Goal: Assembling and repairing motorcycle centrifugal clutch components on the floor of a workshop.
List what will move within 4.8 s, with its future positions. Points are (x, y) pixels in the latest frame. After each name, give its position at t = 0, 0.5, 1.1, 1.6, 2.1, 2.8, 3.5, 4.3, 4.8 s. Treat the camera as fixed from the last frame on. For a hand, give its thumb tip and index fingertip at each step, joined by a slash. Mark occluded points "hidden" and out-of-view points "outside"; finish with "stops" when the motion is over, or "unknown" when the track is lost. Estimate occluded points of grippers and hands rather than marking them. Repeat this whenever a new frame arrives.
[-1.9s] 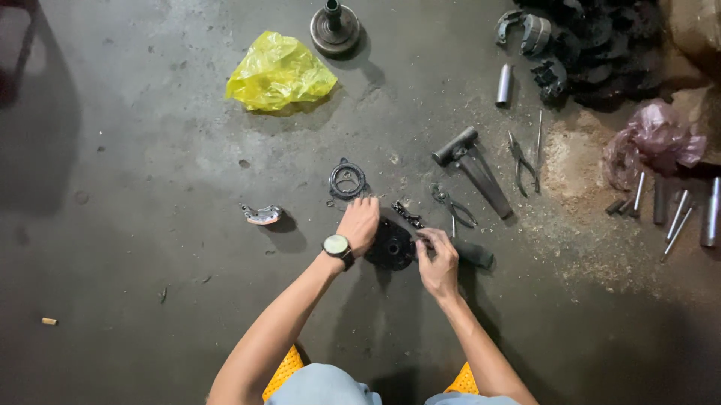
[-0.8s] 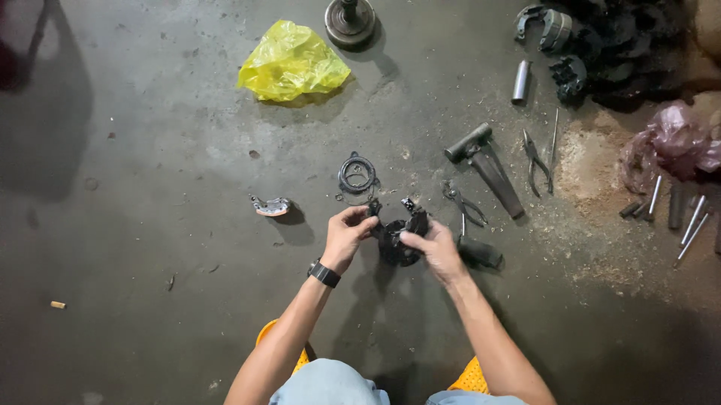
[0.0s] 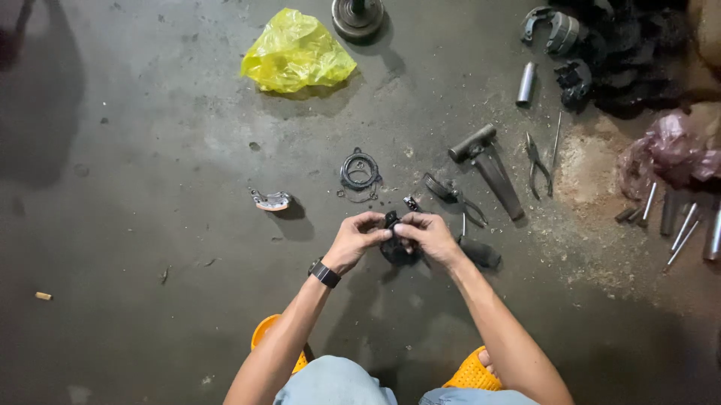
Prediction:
worn dark clutch shoe: (391, 224) (392, 234) (364, 216) (354, 219) stops
worn dark clutch shoe: (412, 205) (412, 205) (424, 206) (413, 229) (408, 227) (401, 223) (393, 228) (384, 207) (386, 220)
thin metal pick tool: (557, 139) (557, 139) (557, 139) (557, 139) (557, 139) (557, 139) (557, 139) (522, 191) (415, 236)
left hand: (387, 234)/(388, 222) (385, 241)/(386, 230) (366, 223)/(364, 205) (399, 227)/(414, 230) (398, 233)/(404, 227) (389, 230)/(385, 220) (387, 229)/(392, 217) (381, 211)/(386, 197) (383, 225)/(391, 205)
right hand: (399, 228)/(397, 229) (400, 232)/(398, 234) (436, 203)/(443, 195) (427, 225)/(428, 222) (424, 236)/(422, 231) (421, 221)/(410, 230) (510, 171)/(507, 175) (521, 188)/(520, 178) (432, 245)/(426, 234)

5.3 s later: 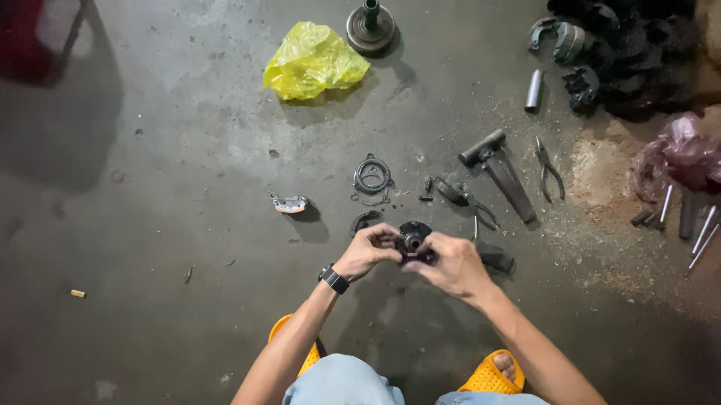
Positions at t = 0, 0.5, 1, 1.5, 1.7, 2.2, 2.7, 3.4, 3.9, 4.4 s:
worn dark clutch shoe: (364, 218) (364, 218) (364, 218) (364, 213) (371, 209) (388, 219) (395, 241) (362, 209) (351, 216) (351, 216)
worn dark clutch shoe: (449, 192) (449, 192) (449, 192) (449, 192) (449, 192) (449, 192) (449, 192) (449, 192) (454, 190) (420, 214)
worn dark clutch shoe: (399, 245) (419, 266) (388, 249) (376, 241) (376, 241) (376, 241) (376, 241) (376, 241) hidden hidden
thin metal pick tool: (426, 254) (437, 270) (446, 241) (434, 181) (420, 205) (446, 228) (422, 248) (454, 198) hidden hidden
left hand: (398, 257)/(400, 237) (412, 276)/(417, 258) (392, 260)/(391, 243) (361, 224)/(353, 212) (370, 212)/(373, 204) (388, 226)/(389, 210) (396, 246)/(399, 233) (359, 215)/(353, 199) (396, 229)/(396, 219) (410, 211)/(420, 213)
right hand: (410, 264)/(421, 251) (418, 283)/(429, 279) (439, 243)/(454, 241) (436, 194)/(434, 194) (424, 210)/(423, 203) (406, 229)/(410, 222) (398, 255)/(420, 249) (445, 204)/(450, 200) (459, 190)/(463, 189) (416, 226)/(426, 210)

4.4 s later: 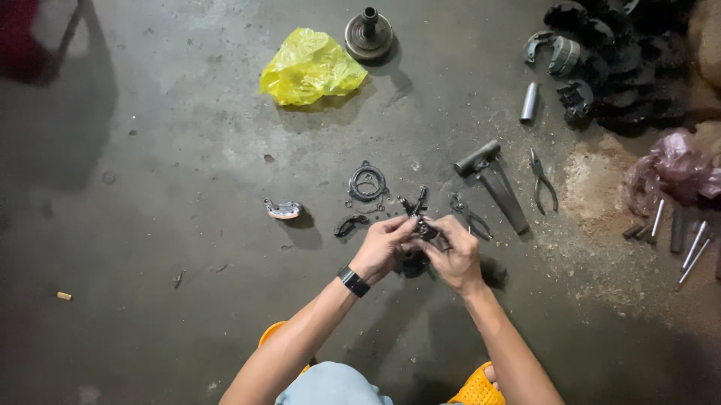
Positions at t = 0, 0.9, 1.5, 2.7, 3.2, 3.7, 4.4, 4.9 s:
worn dark clutch shoe: (421, 226) (407, 227) (394, 226) (390, 216) (415, 263) (444, 278) (361, 223) (345, 218)
thin metal pick tool: hidden hidden hidden (415, 225) (429, 269) (464, 288) (508, 235) (518, 255)
left hand: (411, 222)/(421, 224) (407, 241)/(402, 229) (395, 242)/(386, 232) (389, 219)/(396, 199) (403, 272)/(411, 255) (425, 285)/(434, 268) (365, 226)/(357, 212) (345, 228)/(344, 218)
right hand: (418, 239)/(428, 222) (418, 230)/(421, 230) (398, 237)/(397, 241) (427, 232)/(424, 223) (403, 287)/(423, 270) (427, 297)/(447, 292) (464, 223)/(459, 218) (378, 257)/(372, 240)

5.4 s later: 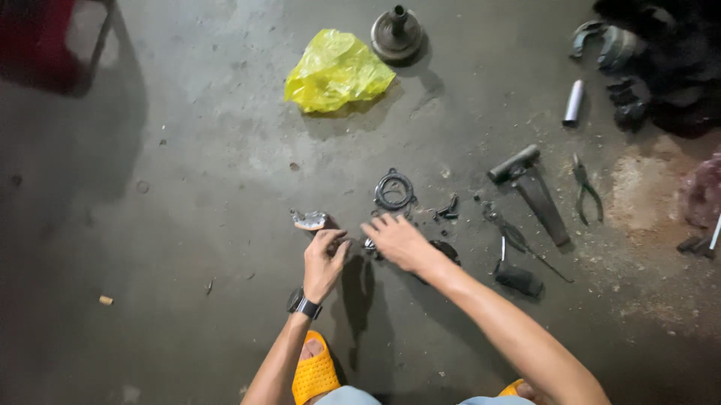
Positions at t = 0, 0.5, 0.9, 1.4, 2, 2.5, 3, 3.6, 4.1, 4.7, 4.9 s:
black round clutch drive plate: (439, 256) (439, 256) (439, 256) (439, 256) (439, 256) (439, 256) (439, 256) (434, 257) (429, 252) (414, 239) (412, 238)
worn dark clutch shoe: (413, 238) (459, 239) (497, 241) outside hidden hidden hidden hidden hidden hidden hidden
worn dark clutch shoe: (408, 229) (457, 229) (499, 230) outside hidden hidden hidden hidden hidden hidden hidden
worn dark clutch shoe: (372, 244) (373, 246) (490, 250) outside hidden hidden hidden hidden hidden hidden hidden
silver clutch shoe with orange lining: (311, 220) (311, 220) (311, 220) (311, 220) (311, 220) (311, 220) (298, 227) (477, 255) (449, 282) (412, 279) (412, 279)
left hand: (349, 243)/(344, 233) (355, 236)/(353, 224) (400, 233)/(399, 222) (375, 230)/(373, 220) (465, 259)/(479, 221) (359, 226)/(355, 205) (338, 232)/(336, 215) (422, 267)/(417, 249) (428, 261)/(425, 249) (345, 225)/(345, 196) (328, 232)/(329, 210)
right hand: (385, 240)/(367, 222) (389, 263)/(379, 241) (489, 231)/(488, 220) outside (486, 208)/(475, 203) (513, 221)/(499, 219) (441, 248)/(432, 246) (494, 246)/(478, 237) (442, 286)/(451, 266) (425, 273)/(431, 253) (434, 257)/(436, 243)

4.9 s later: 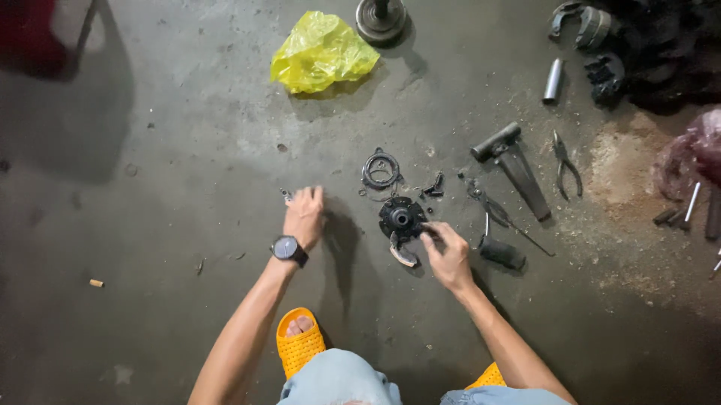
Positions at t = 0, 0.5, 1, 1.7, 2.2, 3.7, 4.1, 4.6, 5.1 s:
black round clutch drive plate: (402, 218) (409, 218) (403, 218) (408, 229) (404, 227) (406, 228) (407, 232) (411, 234) (413, 229)
silver clutch shoe with orange lining: (288, 198) (449, 224) (424, 226) (416, 263) stops
silver clutch shoe with orange lining: hidden (297, 201) (297, 201) (382, 221) (445, 236) (431, 239) (427, 227) (423, 213) (414, 210)
left hand: (320, 215)/(320, 193) (412, 223)/(406, 200) (404, 225)/(398, 216) (324, 219)/(325, 194) (417, 253)/(415, 230) (400, 241)/(409, 227) (397, 241)/(409, 227) (402, 244)/(410, 232) (410, 241)/(406, 203)
right hand: (423, 236)/(426, 222) (463, 215)/(456, 209) (418, 234)/(421, 215) (427, 242)/(428, 231) (450, 227)/(443, 222) (421, 218)/(422, 208) (411, 220)/(407, 211) (481, 201)/(499, 185) (477, 191)/(479, 183)

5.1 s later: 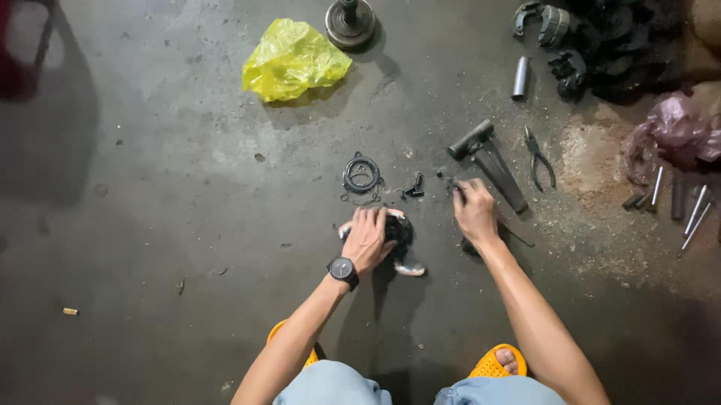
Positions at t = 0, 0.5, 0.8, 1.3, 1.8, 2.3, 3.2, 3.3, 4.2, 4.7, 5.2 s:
silver clutch shoe with orange lining: (410, 269) (410, 269) (410, 269) (408, 260) (407, 252) (396, 226) (371, 207) stops
silver clutch shoe with orange lining: (394, 214) (380, 210) (380, 209) (380, 210) (381, 209) hidden hidden hidden hidden hidden hidden
right hand: (456, 191)/(457, 182) (431, 197)/(432, 190) (413, 227)/(412, 216) (403, 229)/(404, 221) (410, 262)/(408, 215) (418, 227)/(418, 205) (423, 218)/(422, 206) (419, 221)/(419, 211) (404, 223)/(409, 212) (410, 217)/(412, 210) (406, 223)/(409, 215)

